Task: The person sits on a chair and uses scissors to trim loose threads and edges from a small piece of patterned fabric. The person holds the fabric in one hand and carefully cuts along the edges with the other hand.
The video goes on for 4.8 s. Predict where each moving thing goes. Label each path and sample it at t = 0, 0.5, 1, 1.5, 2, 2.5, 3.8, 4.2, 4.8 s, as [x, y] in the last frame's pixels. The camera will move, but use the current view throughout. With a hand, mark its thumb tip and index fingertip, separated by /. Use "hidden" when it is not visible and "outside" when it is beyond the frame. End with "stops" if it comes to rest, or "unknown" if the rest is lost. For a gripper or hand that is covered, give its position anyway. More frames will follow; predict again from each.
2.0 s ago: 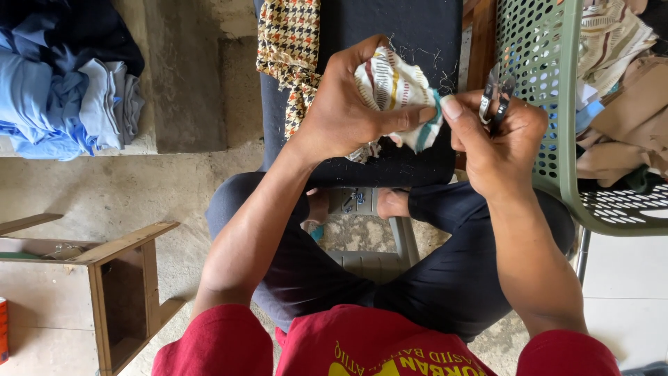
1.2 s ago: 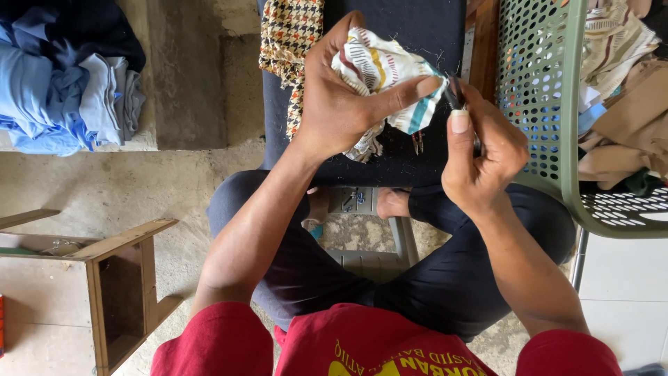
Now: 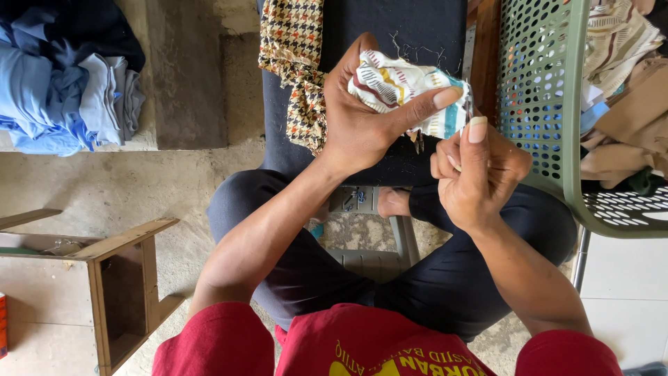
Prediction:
black metal thread snips: [469, 115] [474, 109] [468, 109] [472, 107] [465, 108] [465, 110] [464, 116] [464, 115] [483, 109]
left hand: [449, 94]/[386, 94] [451, 98]/[388, 97] [446, 93]/[378, 90] [449, 96]/[383, 92] [443, 101]/[380, 86] [445, 104]/[379, 87] [445, 113]/[394, 90] [444, 116]/[390, 91] [444, 105]/[401, 89]
right hand: [471, 124]/[456, 167] [475, 123]/[462, 168] [475, 122]/[459, 164] [476, 119]/[464, 167] [474, 121]/[472, 153] [474, 120]/[470, 160] [465, 125]/[457, 106] [465, 126]/[459, 105] [482, 118]/[473, 95]

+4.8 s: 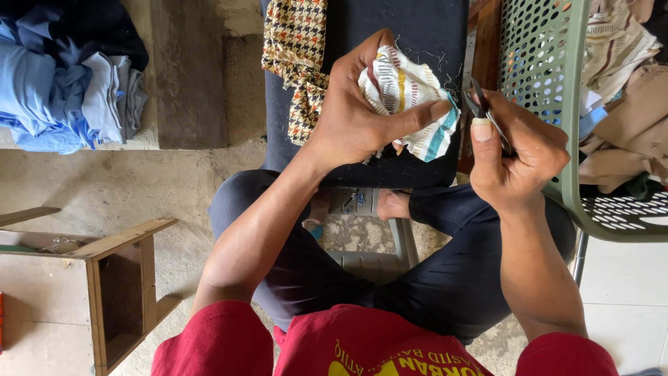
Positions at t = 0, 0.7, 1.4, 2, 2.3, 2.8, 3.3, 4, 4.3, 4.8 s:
white striped patterned fabric piece: [408, 94] [427, 116] [422, 117] [416, 128] [399, 120] [401, 119] [404, 117] [403, 130] [402, 136] [406, 99]
black metal thread snips: [484, 113] [485, 116] [490, 109] [510, 101] [507, 93] [543, 74] [543, 70] [570, 61] [553, 51] [615, 49]
left hand: [447, 108]/[405, 91] [452, 137]/[439, 101] [444, 130]/[444, 114] [420, 136]/[424, 117] [441, 110]/[450, 91] [444, 85]/[453, 67] [454, 90]/[461, 74] [460, 105]/[469, 85] [449, 115]/[457, 94] [392, 106]/[389, 94]
right hand: [484, 121]/[475, 98] [455, 111]/[456, 130] [457, 111]/[455, 120] [478, 110]/[478, 115] [482, 106]/[479, 106] [437, 105]/[507, 104] [445, 93]/[515, 114] [451, 111]/[526, 122] [443, 115]/[523, 111] [482, 103]/[554, 100]

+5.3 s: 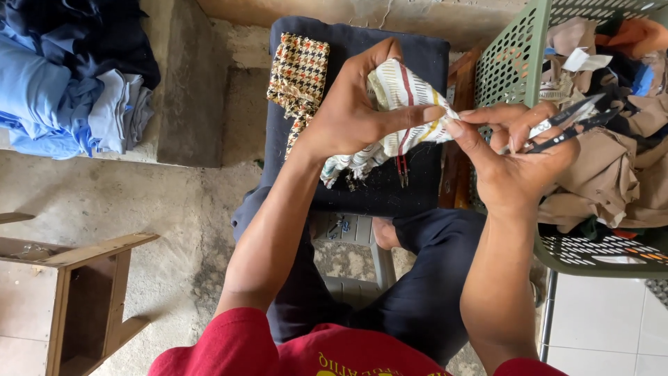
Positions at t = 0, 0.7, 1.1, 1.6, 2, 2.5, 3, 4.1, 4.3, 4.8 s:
white striped patterned fabric piece: [402, 110] [399, 116] [402, 121] [403, 121] [406, 122] [404, 121] [405, 123] stops
black metal thread snips: [562, 126] [470, 134] [473, 152] [472, 152] [466, 147] stops
left hand: [439, 108]/[405, 99] [433, 134]/[389, 115] [434, 138]/[383, 117] [435, 140]/[386, 116] [437, 142]/[390, 116] [435, 144]/[392, 118] [438, 143]/[392, 117] [440, 147]/[391, 116] stops
right hand: [451, 118]/[506, 141] [480, 144]/[473, 154] [469, 154]/[463, 158] [467, 151]/[458, 141] [464, 151]/[459, 137] [465, 151]/[457, 141] [464, 148]/[457, 144] [463, 145]/[454, 139] [464, 145]/[455, 139] [457, 147]/[448, 143]

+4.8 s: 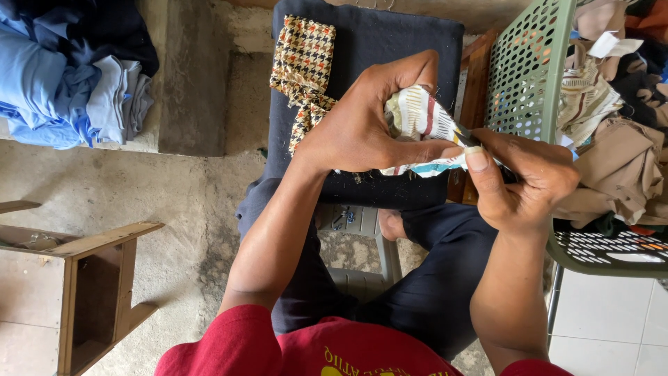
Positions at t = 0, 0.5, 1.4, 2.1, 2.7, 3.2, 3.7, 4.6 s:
black metal thread snips: [480, 146] [478, 144] [477, 146] [480, 146] [506, 152] [549, 149] [534, 151] [502, 147]
left hand: [461, 150]/[409, 118] [463, 152]/[409, 117] [464, 156]/[418, 127] [464, 160]/[414, 125] [450, 171]/[429, 135] [424, 147]/[426, 127] [464, 139]/[419, 106] [460, 125]/[408, 96]
right hand: [476, 147]/[465, 141] [475, 144]/[466, 139] [475, 145]/[465, 138] [477, 144]/[466, 144] [460, 141]/[472, 145] [486, 160]/[499, 156] [479, 140]/[489, 149] [493, 148]/[491, 120]

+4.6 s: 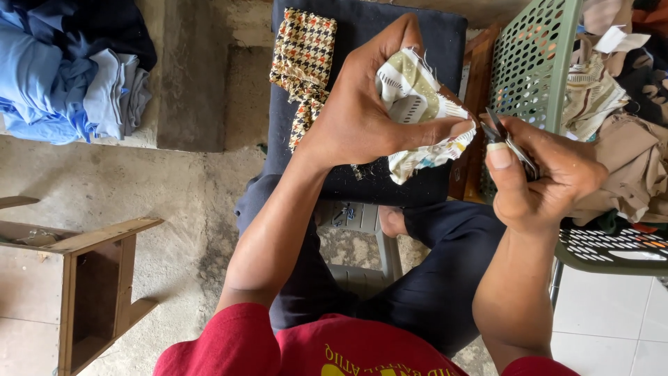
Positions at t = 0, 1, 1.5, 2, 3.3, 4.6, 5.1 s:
white striped patterned fabric piece: [423, 113] [421, 114] [420, 115] [419, 119] [420, 123] [424, 126] [426, 126]
black metal thread snips: [508, 144] [493, 137] [490, 136] [496, 153] [491, 155] [482, 153] [482, 153]
left hand: [468, 122]/[415, 90] [468, 128]/[409, 94] [466, 131]/[410, 95] [466, 145]/[414, 105] [467, 152]/[425, 116] [469, 151]/[434, 114] [467, 153]/[431, 112]
right hand: [499, 145]/[497, 116] [489, 138]/[484, 131] [489, 137]/[483, 135] [487, 149]/[484, 142] [481, 147]/[478, 143] [474, 150]/[469, 144] [472, 147]/[469, 144]

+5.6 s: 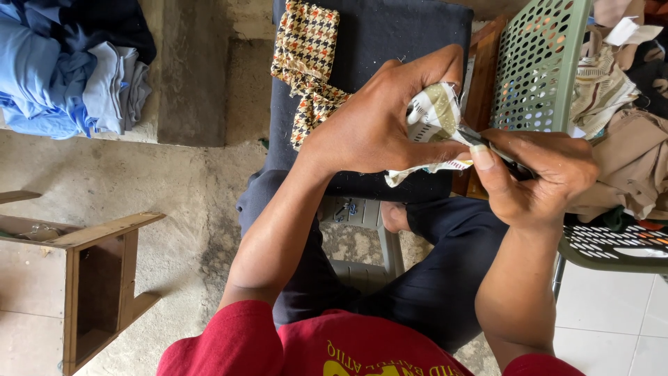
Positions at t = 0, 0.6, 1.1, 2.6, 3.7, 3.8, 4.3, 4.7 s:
white striped patterned fabric piece: [433, 123] [433, 123] [433, 123] [419, 173] stops
black metal thread snips: [491, 149] [492, 150] [492, 150] [491, 174] stops
left hand: [474, 149]/[443, 113] [477, 151]/[444, 107] [475, 148]/[439, 107] [429, 228]/[455, 165] [434, 231]/[449, 168] stops
right hand: [481, 143]/[476, 139] [481, 143]/[476, 142] [480, 141]/[478, 140] [482, 174]/[494, 200] [479, 175]/[474, 188] [478, 175]/[474, 188] [480, 178]/[472, 183] [480, 181]/[468, 179]

